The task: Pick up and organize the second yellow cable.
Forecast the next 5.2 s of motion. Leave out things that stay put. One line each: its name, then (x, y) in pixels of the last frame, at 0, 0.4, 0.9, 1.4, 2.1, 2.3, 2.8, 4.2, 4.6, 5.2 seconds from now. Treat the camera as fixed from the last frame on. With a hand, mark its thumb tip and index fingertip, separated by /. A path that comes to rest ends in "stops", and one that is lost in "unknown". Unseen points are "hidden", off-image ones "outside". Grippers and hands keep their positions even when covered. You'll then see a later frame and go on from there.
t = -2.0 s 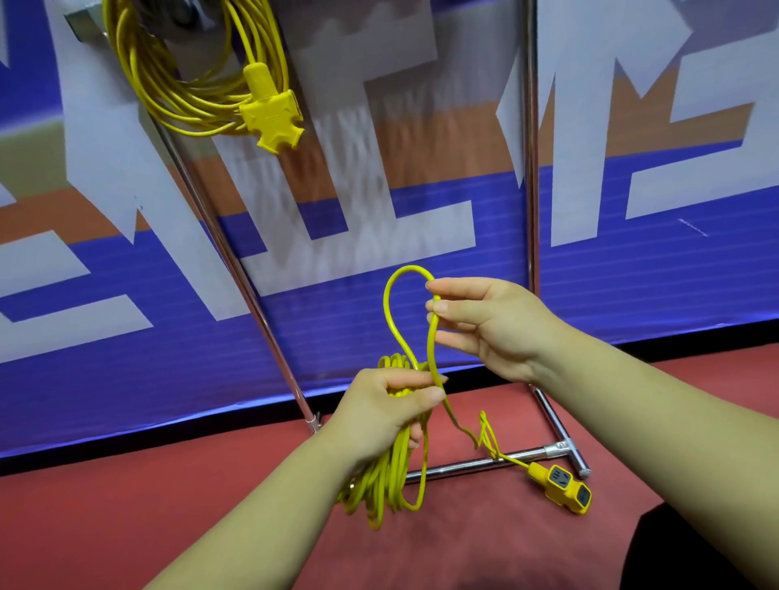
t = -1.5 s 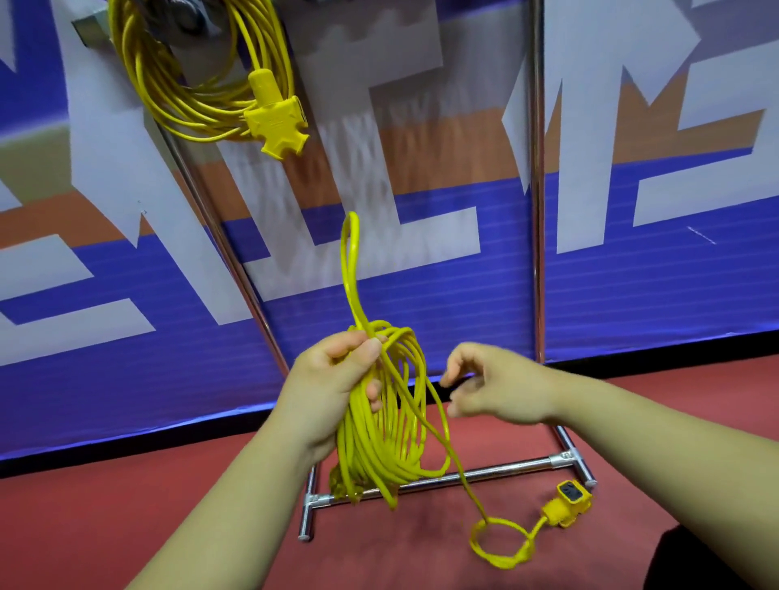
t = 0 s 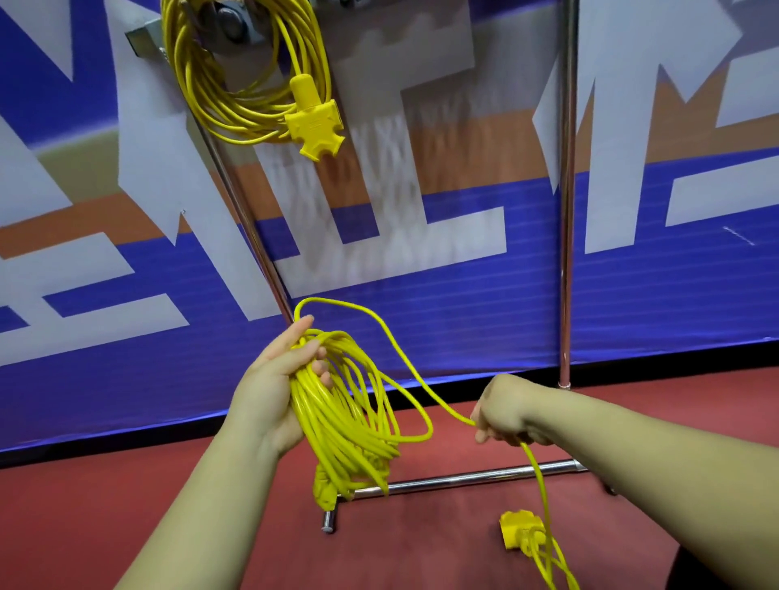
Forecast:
yellow extension cable: (344, 416) (337, 406) (400, 433) (425, 437) (386, 434) (389, 443) (370, 484) (365, 522) (364, 455) (368, 488)
left hand: (322, 344)/(317, 314) (314, 342)/(309, 317) (412, 366)/(408, 342) (453, 412)/(452, 333) (392, 387)/(402, 332) (416, 394)/(410, 340) (402, 437)/(415, 402) (374, 461)/(379, 447) (379, 398)/(398, 388) (415, 409)/(410, 391)
right hand: (493, 426)/(485, 435) (474, 458)/(447, 467) (434, 406)/(425, 387) (457, 399)/(474, 369) (481, 381)/(493, 368) (473, 368)/(484, 357) (492, 457)/(491, 443) (479, 535)/(475, 508) (481, 437)/(474, 405) (500, 399)/(471, 356)

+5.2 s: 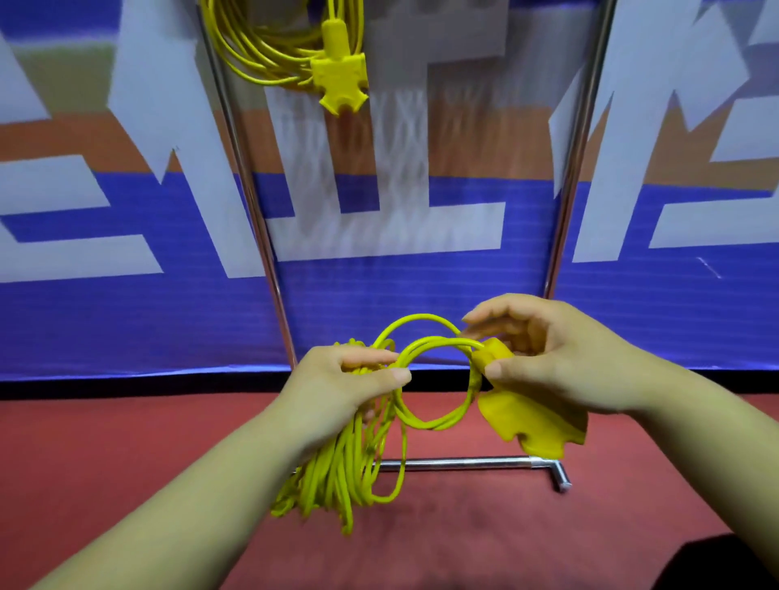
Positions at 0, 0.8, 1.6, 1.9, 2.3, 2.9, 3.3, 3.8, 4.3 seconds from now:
yellow extension cable: (351, 444) (374, 404) (361, 415) (353, 412) (340, 409) (341, 406) (342, 397) (354, 400) (366, 408)
left hand: (408, 373)/(403, 357) (397, 349)/(398, 342) (376, 336)/(378, 331) (362, 334)/(362, 329) (352, 339)/(352, 333) (353, 338)/(351, 332) (357, 338)/(357, 332) (374, 344)/(375, 337) (391, 350)/(391, 342)
right hand: (492, 374)/(471, 328) (466, 406)/(448, 339) (455, 380)/(468, 384) (479, 400)/(463, 396) (476, 361)/(465, 321) (480, 354)/(472, 313) (480, 356)/(463, 322) (472, 382)/(466, 344) (456, 379)/(448, 340)

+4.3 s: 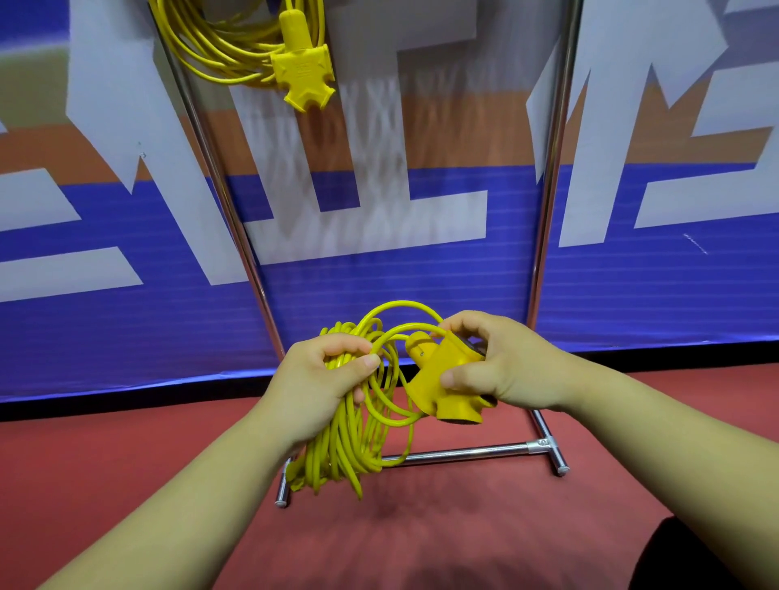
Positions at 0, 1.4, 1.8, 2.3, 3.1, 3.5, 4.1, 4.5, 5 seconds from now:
yellow extension cable: (351, 416) (371, 425) (378, 430) (377, 431) (368, 424) (349, 416) (362, 402) (355, 405) (319, 424)
left hand: (373, 354)/(373, 346) (391, 354)/(391, 349) (400, 359)/(399, 354) (391, 350)/(390, 346) (376, 343)/(377, 340) (358, 345)/(360, 330) (366, 339)/(372, 328) (364, 342)/(372, 336) (335, 365)/(347, 357)
right hand: (440, 380)/(431, 340) (454, 369)/(429, 340) (451, 346)/(464, 333) (458, 400)/(435, 324) (434, 417)/(439, 358) (476, 357)/(484, 348) (472, 398)/(475, 386) (446, 429)/(448, 388) (446, 365)/(442, 368)

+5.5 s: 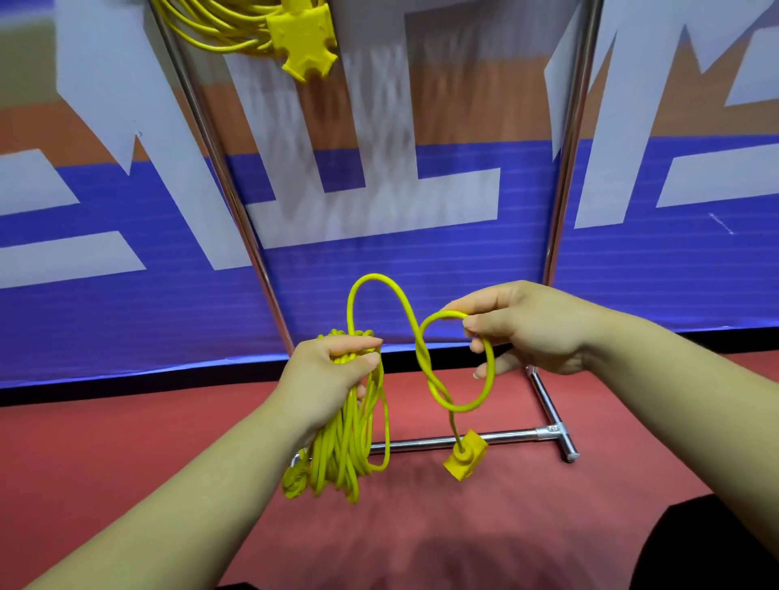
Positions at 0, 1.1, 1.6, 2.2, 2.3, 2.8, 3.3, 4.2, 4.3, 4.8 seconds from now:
yellow extension cable: (347, 423) (362, 386) (318, 397) (335, 394) (339, 395) (376, 383) (380, 339) (400, 365) (402, 369) (413, 387)
left hand: (378, 354)/(383, 342) (373, 299)/(382, 314) (336, 322)/(333, 308) (373, 340)/(377, 321) (373, 336)/(379, 327) (398, 330)/(402, 327) (406, 356)/(410, 357) (418, 392)/(416, 396) (420, 396)/(421, 401) (428, 402)/(428, 406)
right hand: (465, 326)/(441, 318) (423, 415)/(415, 393) (415, 346)/(408, 350) (418, 347)/(406, 354) (422, 346)/(410, 355) (453, 320)/(469, 311) (444, 340)/(444, 348) (521, 409)/(503, 374) (535, 426)/(522, 401) (526, 380)/(523, 377)

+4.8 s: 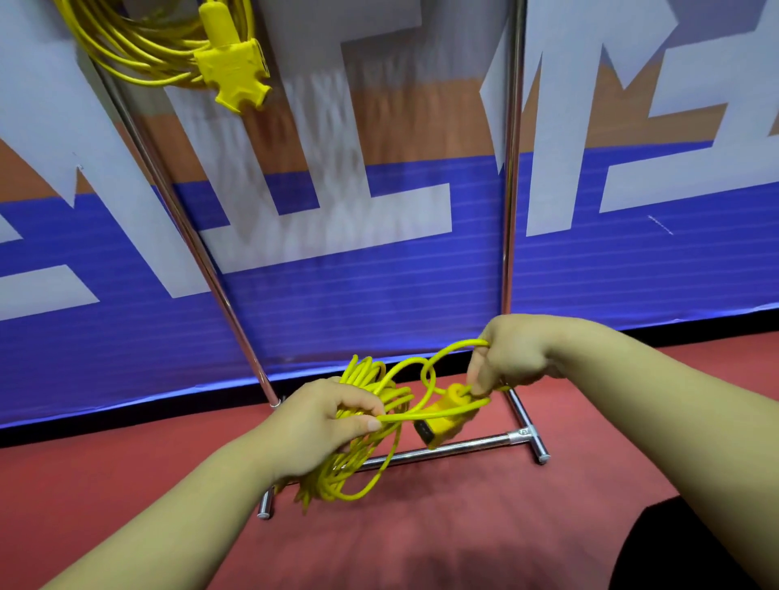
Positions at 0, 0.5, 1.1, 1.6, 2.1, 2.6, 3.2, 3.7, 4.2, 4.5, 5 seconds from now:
yellow extension cable: (365, 408) (359, 400) (298, 406) (292, 397) (286, 390) (251, 381) (253, 388) (287, 398) (266, 393) (275, 431) (344, 418)
left hand: (380, 422)/(379, 427) (368, 416)/(372, 416) (321, 392)/(335, 379) (286, 341)/(296, 327) (276, 330)/(285, 313) (214, 319)/(214, 298) (223, 327)/(201, 297) (251, 328)/(229, 292) (252, 330)/(258, 316) (317, 374)/(327, 353) (365, 346)/(367, 364)
right hand: (475, 392)/(472, 389) (469, 328)/(471, 330) (477, 359)/(482, 359) (450, 398)/(465, 409) (396, 407)/(389, 425) (424, 388)/(449, 400) (416, 429)/(428, 434) (434, 363)/(418, 376) (409, 386)/(391, 380) (383, 365)/(376, 378) (416, 372)/(419, 347)

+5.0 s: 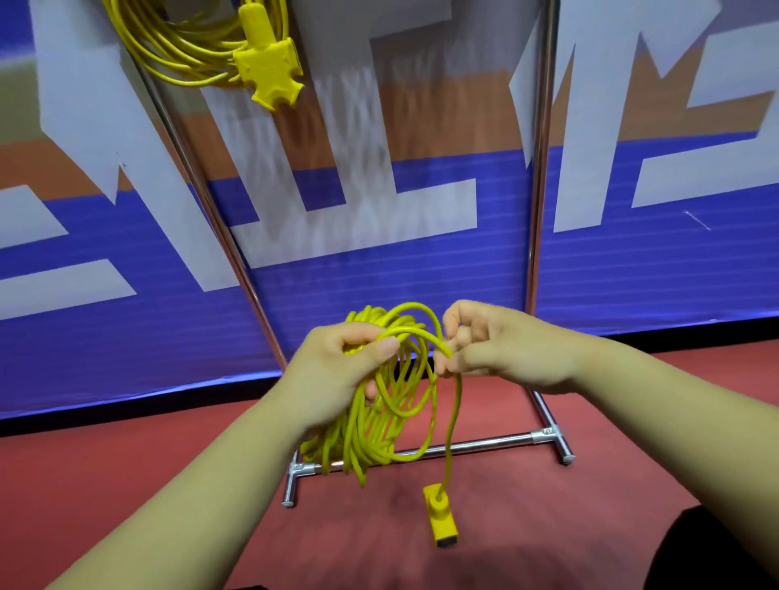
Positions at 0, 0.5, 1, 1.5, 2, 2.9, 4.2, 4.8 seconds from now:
yellow extension cable: (375, 408) (343, 364) (308, 395) (381, 399) (432, 413) (390, 412) (442, 340) (469, 317)
left hand: (395, 338)/(398, 356) (324, 295)/(336, 282) (293, 338)/(272, 305) (379, 344)/(371, 298) (447, 374)/(437, 307) (386, 385)/(415, 333) (397, 345)/(374, 262) (418, 302)/(390, 205)
right hand: (446, 365)/(449, 340) (452, 390)/(456, 382) (460, 328)/(461, 332) (440, 360)/(432, 359) (464, 300)/(459, 300) (430, 405)/(416, 258) (463, 280)/(454, 213) (501, 262)/(496, 200)

